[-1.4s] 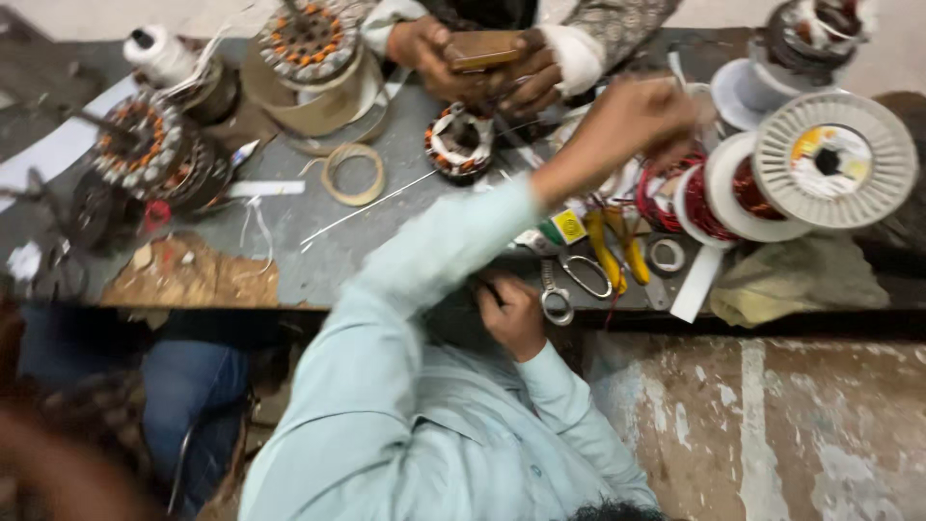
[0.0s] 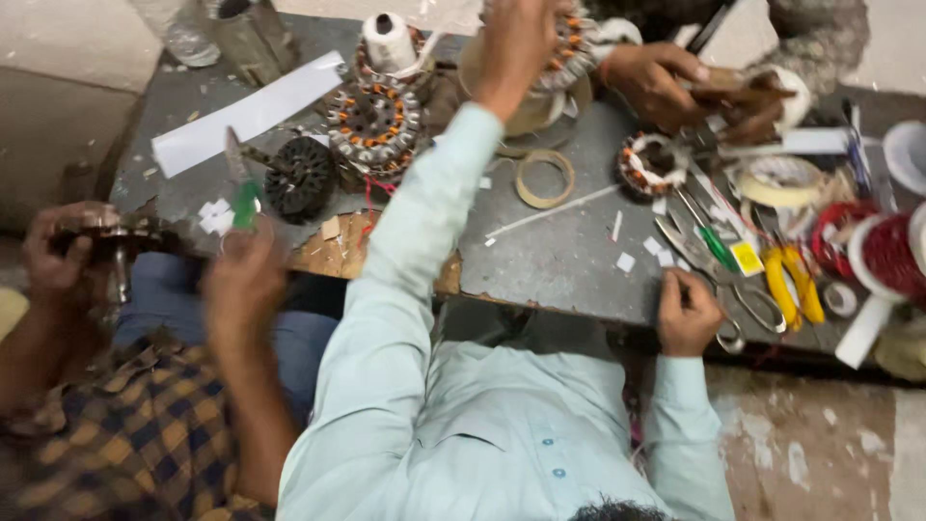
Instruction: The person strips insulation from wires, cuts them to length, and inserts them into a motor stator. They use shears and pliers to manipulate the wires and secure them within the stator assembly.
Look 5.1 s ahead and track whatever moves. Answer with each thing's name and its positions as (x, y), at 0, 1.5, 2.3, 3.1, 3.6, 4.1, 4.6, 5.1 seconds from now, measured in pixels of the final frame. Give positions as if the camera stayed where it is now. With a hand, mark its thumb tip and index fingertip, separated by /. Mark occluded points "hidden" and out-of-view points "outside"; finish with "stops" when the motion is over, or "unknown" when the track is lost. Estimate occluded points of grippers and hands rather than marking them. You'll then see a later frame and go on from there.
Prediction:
flat stator with orange windings and short red leads: (547, 41) (408, 210) (399, 203) stops
empty white plastic spool: hidden (550, 44) (550, 44) (549, 45) (557, 233) (570, 246) (593, 247) (593, 247)
white-wrapped stator with shaft and long leads: (653, 165) (653, 165) (653, 165) (653, 130) (628, 163) (595, 221) (599, 240) (610, 233)
left hand: (556, 5)/outside (388, 202)/(376, 186) (522, 83)/(513, 66) (491, 67)/(497, 50) (524, 222)/(530, 213) (535, 234)/(538, 216) (555, 279)/(578, 245) (558, 271)/(582, 249)
right hand: (675, 269)/(678, 266) (651, 264)/(654, 261) (675, 148)/(708, 123) (654, 105)/(673, 94) (654, 148)/(661, 133) (603, 213)/(612, 195) (603, 282)/(622, 256) (585, 296)/(602, 272)

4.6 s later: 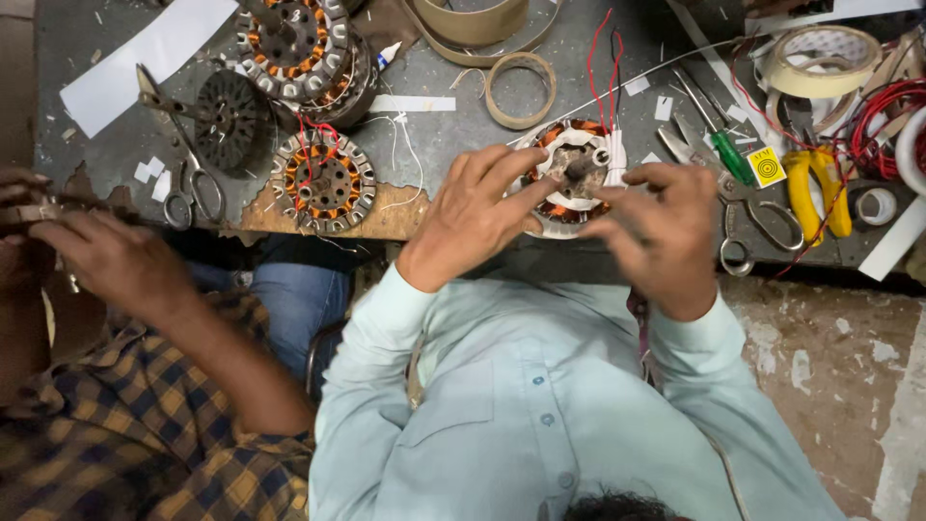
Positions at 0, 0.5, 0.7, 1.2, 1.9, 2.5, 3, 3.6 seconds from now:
white-wrapped stator with shaft and long leads: (573, 172) (586, 159) stops
left hand: (532, 224)/(551, 181) (533, 215)/(557, 184) (541, 222)/(558, 193) (465, 355)/(475, 335) (466, 378)/(478, 364) (476, 364)/(485, 336) (482, 369)/(491, 343) (557, 371)/(563, 355)
right hand: (587, 219)/(605, 185) (572, 234)/(588, 203) (567, 238)/(581, 209) (600, 324)/(607, 302) (782, 104)/(769, 89) (753, 62)/(758, 62) (761, 57)/(760, 50) (768, 180)/(767, 176)

